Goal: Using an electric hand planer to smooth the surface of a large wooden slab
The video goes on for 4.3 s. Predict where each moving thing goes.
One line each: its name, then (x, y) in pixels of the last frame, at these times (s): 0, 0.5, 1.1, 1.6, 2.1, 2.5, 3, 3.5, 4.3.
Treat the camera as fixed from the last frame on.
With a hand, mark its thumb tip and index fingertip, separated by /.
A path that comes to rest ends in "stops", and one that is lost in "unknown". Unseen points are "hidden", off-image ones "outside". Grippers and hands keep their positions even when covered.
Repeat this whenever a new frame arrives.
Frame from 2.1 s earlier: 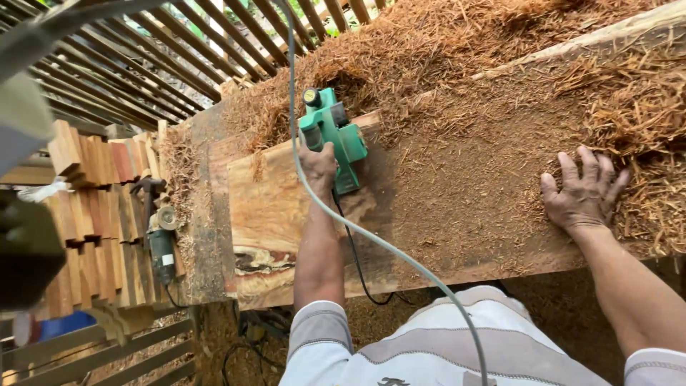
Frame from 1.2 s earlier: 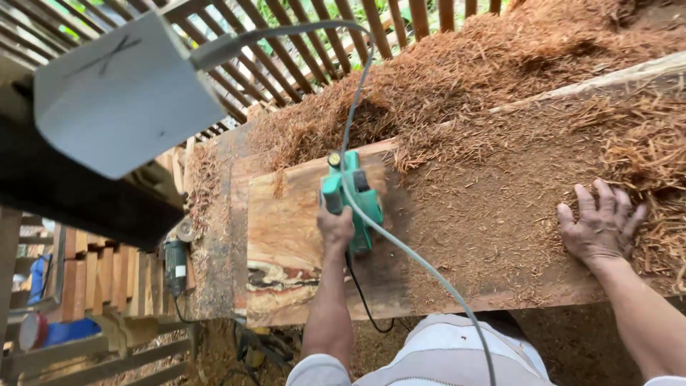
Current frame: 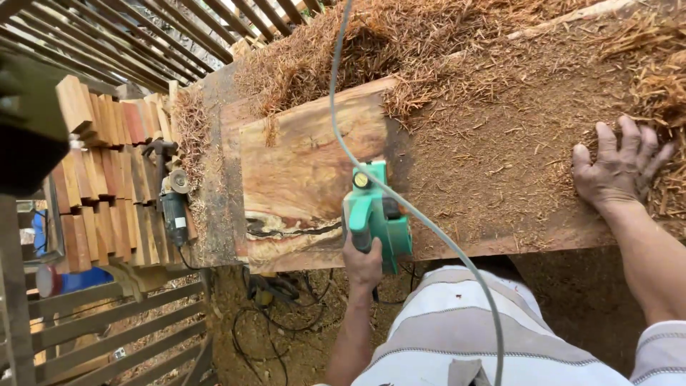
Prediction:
green electric hand planer: (374, 217) (372, 129) (380, 166) (383, 193) (385, 93) (395, 138) (417, 153) (413, 99) (407, 104)
left hand: (377, 236)/(372, 226) (367, 140)/(364, 133) (381, 177)/(372, 163) (385, 214)/(382, 207) (382, 102)/(371, 97) (396, 151)/(371, 127) (419, 165)/(393, 143) (415, 108)/(410, 101) (410, 113)/(408, 110)
right hand: (580, 151)/(600, 128) (577, 156)/(602, 132) (425, 157)/(414, 134) (584, 31)/(548, 23) outside (604, 168)/(625, 138) outside outside outside

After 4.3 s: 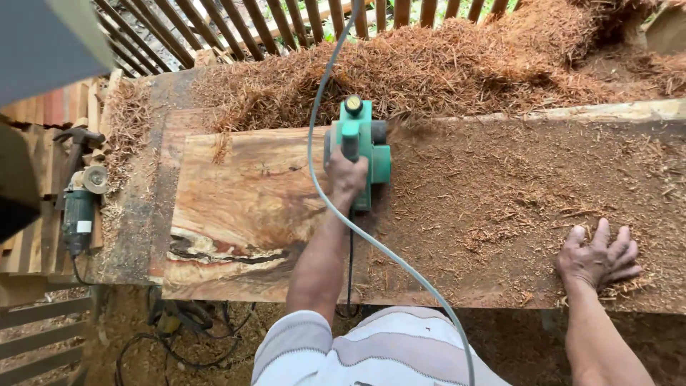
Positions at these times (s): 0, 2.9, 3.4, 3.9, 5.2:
green electric hand planer: (360, 150) (307, 143) (315, 225) (323, 172) (299, 151)
left hand: (361, 159)/(360, 155) (289, 130)/(295, 139) (301, 229)/(298, 220) (308, 164)/(297, 151) (280, 140)/(288, 150)
right hand: (581, 228)/(602, 221) (579, 228)/(596, 226) (583, 245)/(580, 243) (578, 228)/(579, 244) (463, 179)/(484, 164)

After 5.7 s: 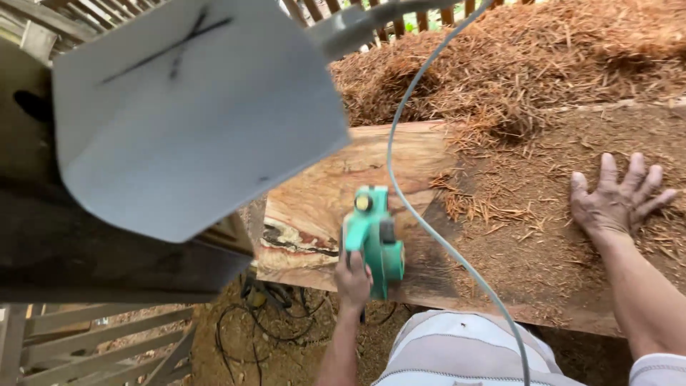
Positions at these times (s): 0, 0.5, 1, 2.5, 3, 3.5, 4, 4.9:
green electric hand planer: (372, 239) (377, 227) (380, 181) (379, 192) (352, 295) (354, 172) (355, 147) (359, 299)
left hand: (355, 250)/(366, 255) (356, 209)/(352, 204) (359, 169)/(370, 187) (364, 199)/(370, 198) (334, 315)/(347, 324) (334, 161)/(345, 180) (333, 137)/(345, 149) (336, 314)/(348, 328)

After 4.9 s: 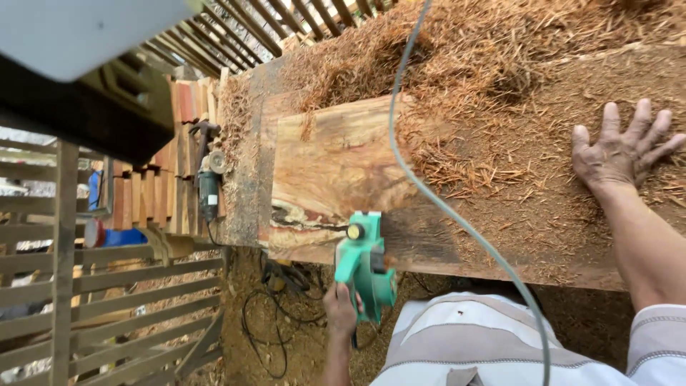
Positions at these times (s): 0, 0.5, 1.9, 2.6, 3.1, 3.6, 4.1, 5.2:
green electric hand planer: (364, 265) (374, 205) (378, 108) (386, 219) (387, 199) (389, 96) (402, 205) (421, 117)
left hand: (341, 279)/(355, 292) (351, 212)/(363, 228) (352, 96)/(366, 110) (382, 240)/(376, 232) (385, 216)/(374, 209) (387, 92)/(365, 80) (404, 218)/(383, 194) (423, 122)/(417, 119)
right hand: (581, 129)/(611, 109) (529, 137)/(546, 121) (438, 159)/(436, 150) (459, 106)/(456, 114) (509, 84)/(523, 64) outside (549, 139)/(566, 116) (554, 136)/(575, 114)

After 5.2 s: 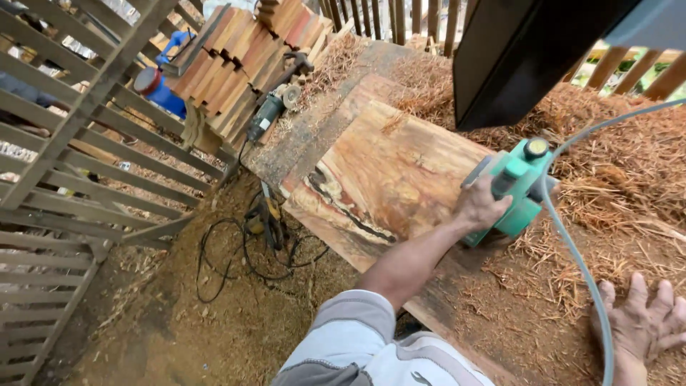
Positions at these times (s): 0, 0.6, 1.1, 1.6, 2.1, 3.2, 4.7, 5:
green electric hand planer: (510, 191) (411, 286) (497, 190) (460, 211) (384, 272) (455, 190) (436, 132) (420, 165)
left hand: (511, 198)/(504, 190) (397, 304)/(392, 297) (499, 195)/(491, 193) (457, 220)/(454, 204) (372, 289)/(372, 283) (448, 194)/(439, 169) (434, 124)/(427, 129) (413, 163)/(408, 167)
right hand: (605, 285)/(635, 279) (615, 283)/(635, 281) (602, 281)/(630, 272) (602, 268)/(635, 266) (591, 262)/(626, 256) (591, 264)/(618, 259) stops

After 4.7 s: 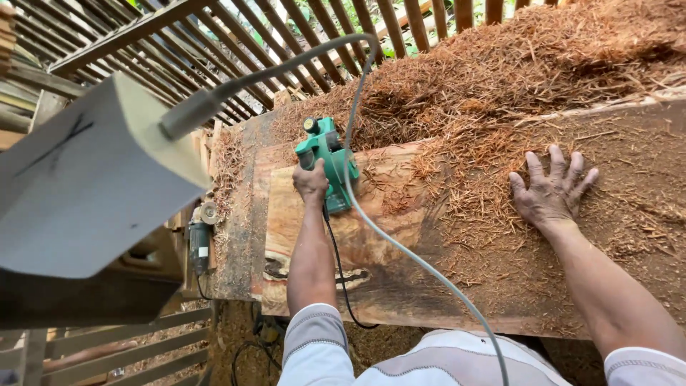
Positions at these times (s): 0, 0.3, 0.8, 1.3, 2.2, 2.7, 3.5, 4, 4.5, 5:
green electric hand planer: (327, 163) (334, 197) (343, 275) (341, 175) (371, 245) (365, 163) (393, 262) (380, 152) (336, 305) (329, 222)
left hand: (320, 159)/(319, 165) (327, 200)/(326, 205) (339, 285)/(335, 287) (335, 170)/(332, 175) (369, 253)/(365, 247) (360, 165)/(351, 169) (391, 277)/(383, 266) (376, 148)/(361, 145) (332, 318)/(325, 315) (323, 227)/(317, 227)

